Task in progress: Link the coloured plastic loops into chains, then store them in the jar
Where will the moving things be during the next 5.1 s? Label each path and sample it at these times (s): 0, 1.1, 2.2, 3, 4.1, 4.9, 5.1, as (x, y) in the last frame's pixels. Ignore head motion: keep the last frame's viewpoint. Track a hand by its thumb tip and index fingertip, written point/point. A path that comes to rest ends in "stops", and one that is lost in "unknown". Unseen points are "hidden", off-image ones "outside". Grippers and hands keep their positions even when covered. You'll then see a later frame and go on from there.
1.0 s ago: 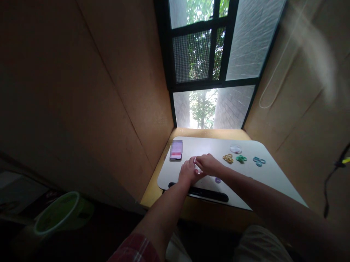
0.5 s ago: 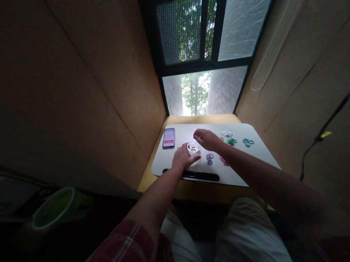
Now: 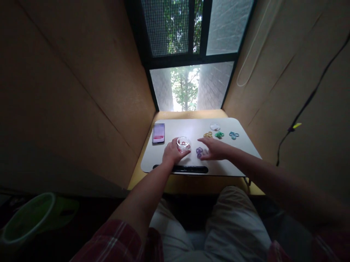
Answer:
bunch of purple loops: (200, 152) hidden (196, 137) (182, 135) (183, 135) hidden hidden
right hand: (201, 158)/(197, 141) (193, 153)/(195, 155) (192, 125)/(197, 134) (179, 126)/(184, 135) (180, 129)/(184, 133) (181, 133)/(182, 132) (184, 136)/(181, 135)

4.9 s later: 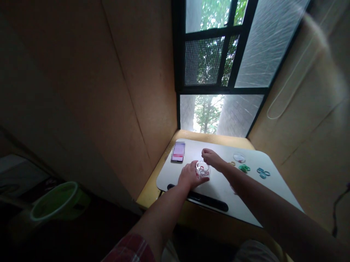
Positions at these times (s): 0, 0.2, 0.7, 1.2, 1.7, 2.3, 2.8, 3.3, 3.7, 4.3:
right hand: (203, 157)/(204, 157) (205, 160)/(203, 159) (203, 163)/(203, 164) (204, 164)/(203, 164) (210, 160)/(206, 160) (204, 161)/(201, 163) (202, 163)/(202, 163) (210, 160)/(205, 160) (207, 157)/(203, 157) (205, 164)/(200, 164)

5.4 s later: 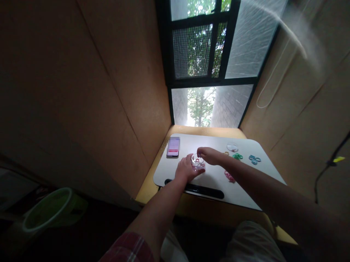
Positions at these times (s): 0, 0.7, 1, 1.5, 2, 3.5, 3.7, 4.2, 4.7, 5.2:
bunch of pink loops: (230, 176) (230, 176) (230, 176) (230, 176) (230, 176) (230, 176) (230, 176) (227, 172) (224, 169) (221, 165)
right hand: (201, 155)/(198, 158) (202, 154)/(200, 157) (203, 154)/(199, 153) (203, 151)/(199, 147) (224, 189)/(219, 187) (229, 164)/(225, 154) (230, 175)/(226, 164) (223, 176)/(226, 178) (221, 156)/(224, 165) (218, 155)/(221, 160)

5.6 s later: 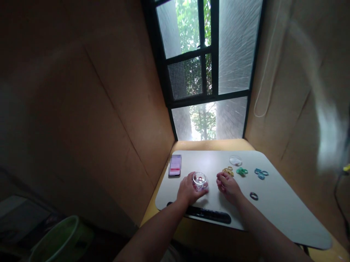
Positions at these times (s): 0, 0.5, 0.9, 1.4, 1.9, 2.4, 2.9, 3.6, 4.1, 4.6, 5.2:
bunch of pink loops: (221, 183) (221, 180) (217, 180) (202, 172) (201, 173) (200, 174) (199, 174) hidden hidden hidden (199, 179)
right hand: (216, 173)/(219, 177) (213, 175)/(217, 180) (210, 176)/(213, 180) (199, 173)/(200, 174) (202, 169)/(201, 170) (206, 172)/(201, 173) (198, 173)/(198, 172) (204, 171)/(199, 173) (198, 170)/(202, 177) (198, 177)/(203, 180) (203, 171)/(198, 173)

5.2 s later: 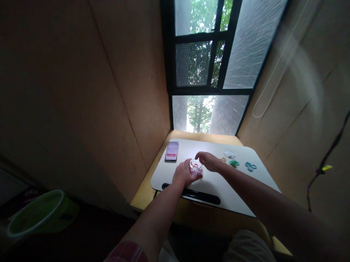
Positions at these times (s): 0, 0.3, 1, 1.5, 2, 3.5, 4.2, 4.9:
single dark loop: hidden hidden hidden hidden hidden hidden (242, 182) (236, 178)
right hand: (201, 159)/(195, 160) (197, 161)/(192, 162) (196, 164)/(192, 166) (193, 164)/(193, 164) (201, 159)/(194, 157) (196, 161)/(194, 161) (231, 159)/(229, 158) (234, 177)/(233, 178)

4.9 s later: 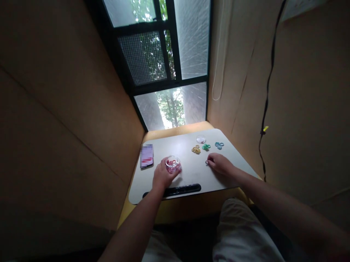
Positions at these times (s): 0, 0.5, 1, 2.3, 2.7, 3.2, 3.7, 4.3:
single dark loop: (208, 162) (171, 165) hidden hidden hidden hidden hidden hidden
bunch of yellow loops: (196, 149) (196, 149) hidden hidden hidden hidden hidden (166, 157)
single yellow loop: hidden hidden hidden hidden (185, 149) (185, 176) stops
right hand: (208, 161)/(207, 162) (174, 156)/(174, 153) (189, 152)/(191, 149) (189, 156)/(195, 157) (179, 138)/(185, 148) (167, 140)/(173, 150) (164, 147)/(170, 156) (164, 144)/(167, 155)

